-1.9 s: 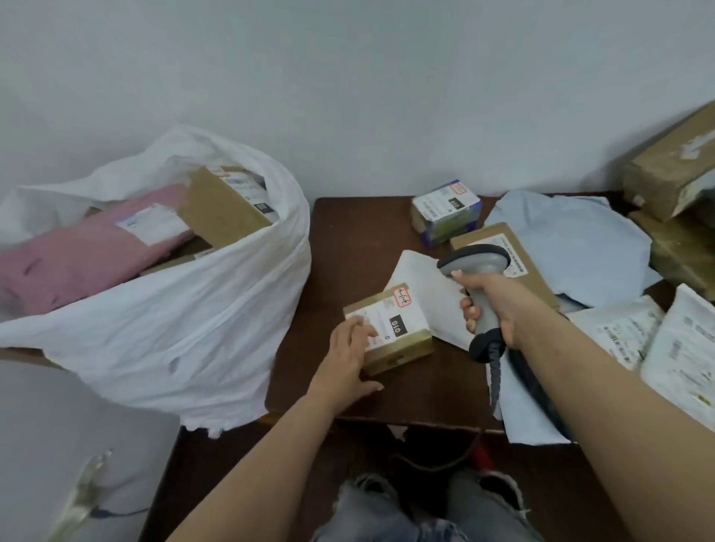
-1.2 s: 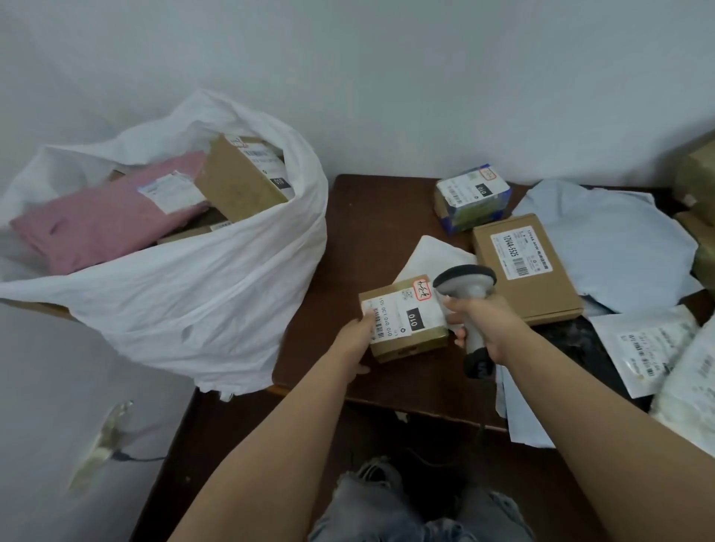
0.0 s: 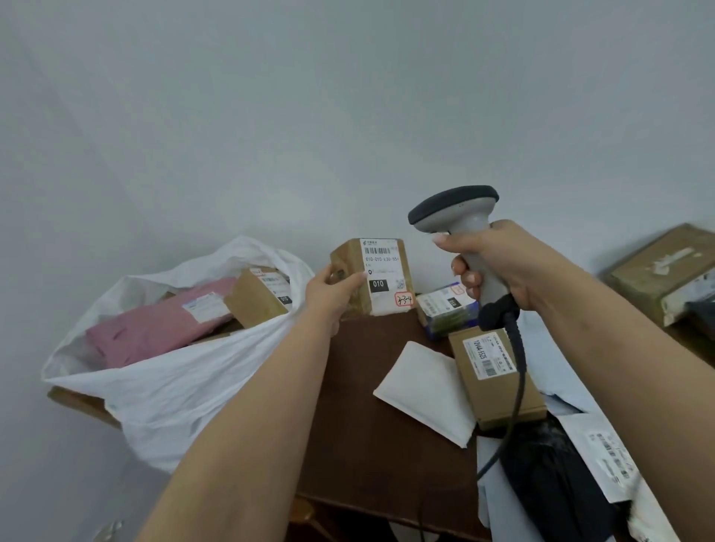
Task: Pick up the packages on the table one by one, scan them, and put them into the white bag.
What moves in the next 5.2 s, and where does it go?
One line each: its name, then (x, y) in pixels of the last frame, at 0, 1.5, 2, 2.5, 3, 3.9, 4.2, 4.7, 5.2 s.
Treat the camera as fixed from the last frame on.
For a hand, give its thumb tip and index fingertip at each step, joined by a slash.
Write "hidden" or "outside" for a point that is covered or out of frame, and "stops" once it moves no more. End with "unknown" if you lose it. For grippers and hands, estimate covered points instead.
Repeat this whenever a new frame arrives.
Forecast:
grey handheld barcode scanner: (471, 244) (347, 262) (442, 298) (669, 305) outside (537, 314) (482, 325) (501, 318) (394, 300)
small cardboard box with 010 label: (372, 277) (181, 303) (174, 304) stops
taped cardboard box with torn white patch: (664, 274) (664, 274) (664, 274) (664, 274) (668, 280) (439, 294) (399, 314) (391, 310) (275, 238)
left hand: (367, 275)/(352, 268) (169, 288)/(127, 309) (329, 269)/(312, 242) (548, 292)/(535, 261) (667, 300)/(623, 253) (424, 320)/(405, 313) (382, 342)/(363, 336) (379, 341)/(356, 337) (257, 282)/(250, 280)
right hand: (433, 239)/(446, 246) (310, 262)/(323, 266) (411, 286)/(419, 295) (634, 290)/(632, 297) outside (505, 295)/(509, 306) (445, 302)/(449, 317) (457, 294)/(467, 311) (357, 286)/(368, 297)

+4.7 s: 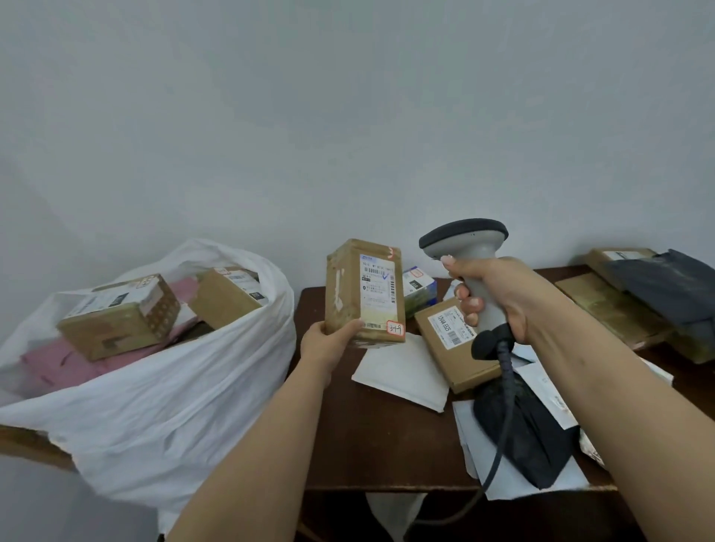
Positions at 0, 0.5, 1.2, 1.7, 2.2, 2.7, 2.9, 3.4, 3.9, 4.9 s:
grey handheld barcode scanner: (477, 275) (380, 272) (252, 233) (256, 224) (263, 260) (263, 231) (257, 171) (261, 206) (263, 265) (231, 237)
taped cardboard box with torn white patch: (365, 293) (253, 226) (87, 218) (90, 234) stops
large white woven bag: (151, 374) (151, 374) (151, 374) (151, 374) (263, 355) (234, 329) (199, 294) (160, 296) (154, 319) (139, 310)
left hand: (360, 320)/(334, 322) (238, 271)/(226, 273) (57, 236)/(48, 190) (98, 235)/(111, 241) (112, 285)/(109, 289) (104, 280)/(94, 290) (55, 221)/(42, 228) (15, 249)/outside (44, 334)/(45, 345) (34, 308)/(31, 332)
right hand: (437, 259)/(447, 274) (344, 264)/(354, 273) (222, 234)/(243, 240) (236, 233)/(256, 233) (254, 261)/(273, 260) (264, 246)/(264, 242) (251, 187)/(257, 185) (230, 202)/(259, 217) (253, 279)/(259, 280) (224, 250)/(225, 248)

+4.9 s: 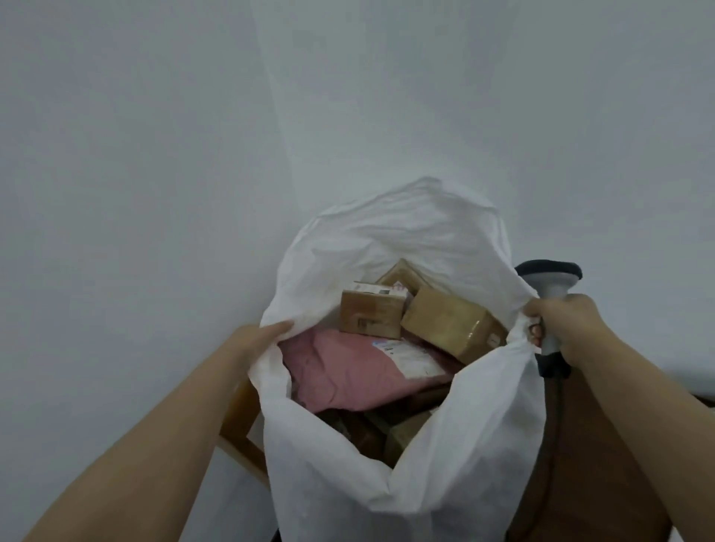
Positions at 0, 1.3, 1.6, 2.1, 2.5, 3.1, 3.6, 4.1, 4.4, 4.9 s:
grey handheld barcode scanner: (551, 302) (586, 329) (654, 340) (587, 309) (558, 339) (586, 325) (603, 298) (656, 386) outside outside
small cardboard box with 010 label: (373, 310) (373, 310) (373, 310) (373, 310) (373, 310) (309, 328) (316, 326) stops
large white woven bag: (397, 358) (386, 385) (388, 376) (387, 386) (385, 392) (385, 386) (372, 372) (360, 364) stops
brown cardboard box with white shipping label: (452, 324) (452, 324) (452, 324) (452, 324) (452, 324) (452, 324) (428, 337) (433, 350) hidden hidden
left hand: (293, 318)/(276, 336) (200, 390)/(202, 383) (180, 403)/(158, 358) outside (387, 430)/(380, 360) (365, 351)/(369, 332) (437, 352)/(429, 312) (454, 282)/(450, 268) (621, 291)/(625, 279) outside
right hand: (528, 314)/(536, 315) (555, 351)/(569, 344) (595, 354)/(624, 354) (518, 319)/(564, 309) (506, 359)/(546, 363) (558, 341)/(577, 343) (576, 319)/(586, 318) (599, 351)/(613, 371) outside outside

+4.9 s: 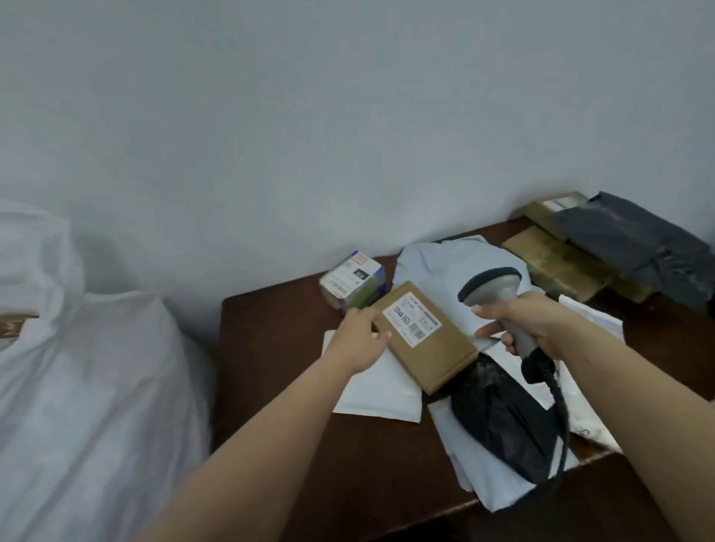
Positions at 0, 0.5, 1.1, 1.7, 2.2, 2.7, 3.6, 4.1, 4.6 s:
grey handheld barcode scanner: (507, 315) (481, 321) (467, 285) (330, 280) (295, 291) (208, 318) (547, 304) outside outside
flat brown box with barcode label: (423, 335) (428, 329) (367, 314) (139, 312) (89, 314) outside hidden hidden hidden
left hand: (391, 335)/(385, 323) (427, 352)/(410, 352) (329, 316)/(308, 304) (81, 289)/(70, 269) (28, 291)/(12, 265) outside (376, 280)/(376, 252) (606, 258)/(595, 231) (614, 259)/(620, 248)
right hand: (470, 311)/(483, 319) (460, 322)/(468, 328) (436, 283)/(441, 293) (280, 307)/(310, 319) (234, 325)/(266, 323) (137, 335)/(169, 333) (502, 283)/(505, 300) outside outside

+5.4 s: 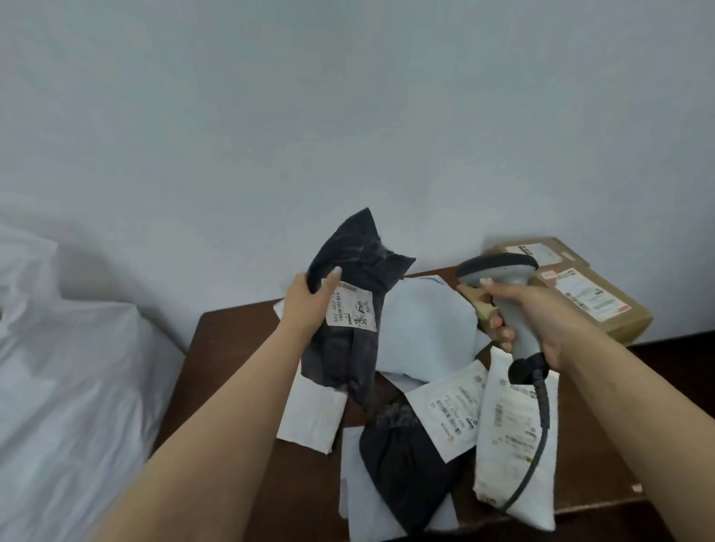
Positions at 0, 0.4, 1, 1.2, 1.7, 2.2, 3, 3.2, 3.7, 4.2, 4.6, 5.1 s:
grey handheld barcode scanner: (509, 302) (446, 339) (462, 334) (481, 336) (466, 340) (239, 361) (260, 352) (379, 346) (694, 322) (688, 294) (637, 305) (618, 305)
dark grey plastic mailer: (352, 304) (310, 330) (292, 334) (291, 331) (269, 340) (47, 367) outside stops
yellow-taped cardboard box with red-marked label: (592, 302) (592, 302) (592, 302) (592, 302) (592, 302) (592, 302) (592, 302) (592, 302) (592, 302) (596, 302) (569, 302) (549, 307)
left hand: (336, 271)/(332, 284) (284, 317)/(286, 321) (269, 319)/(272, 329) (264, 320)/(269, 328) (236, 334)/(243, 342) outside (31, 322)/(13, 297) (208, 283)/(200, 256) (523, 290)/(510, 260) (589, 312)/(551, 305) (572, 327)/(558, 332) (552, 301)/(523, 318)
right hand: (476, 281)/(481, 298) (408, 337)/(422, 349) (415, 332)/(431, 342) (430, 333)/(446, 342) (417, 340)/(424, 344) (189, 368)/(216, 376) (214, 347)/(235, 351) (334, 335)/(344, 337) (647, 300)/(635, 312) (653, 282)/(660, 294) (605, 297)/(609, 306) (589, 295)/(591, 306)

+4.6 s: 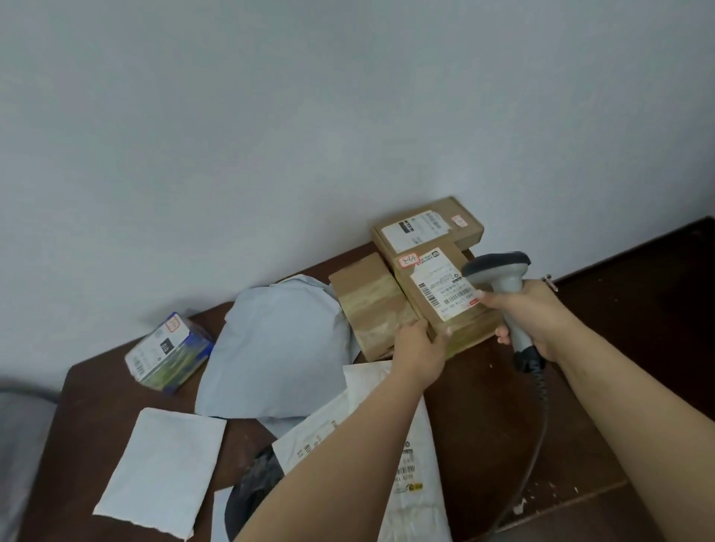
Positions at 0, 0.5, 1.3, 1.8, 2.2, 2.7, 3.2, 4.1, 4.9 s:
grey handheld barcode scanner: (508, 297) (491, 298) (371, 392) outside hidden hidden outside outside (96, 503)
yellow-taped cardboard box with red-marked label: (447, 294) (426, 304) (294, 344) outside outside outside outside outside hidden
left hand: (447, 329)/(440, 331) (422, 301)/(406, 316) (282, 411)/(289, 374) outside outside outside outside outside (38, 411)/(33, 358)
right hand: (472, 294)/(481, 300) (456, 292)/(465, 300) (318, 376)/(335, 384) outside unknown

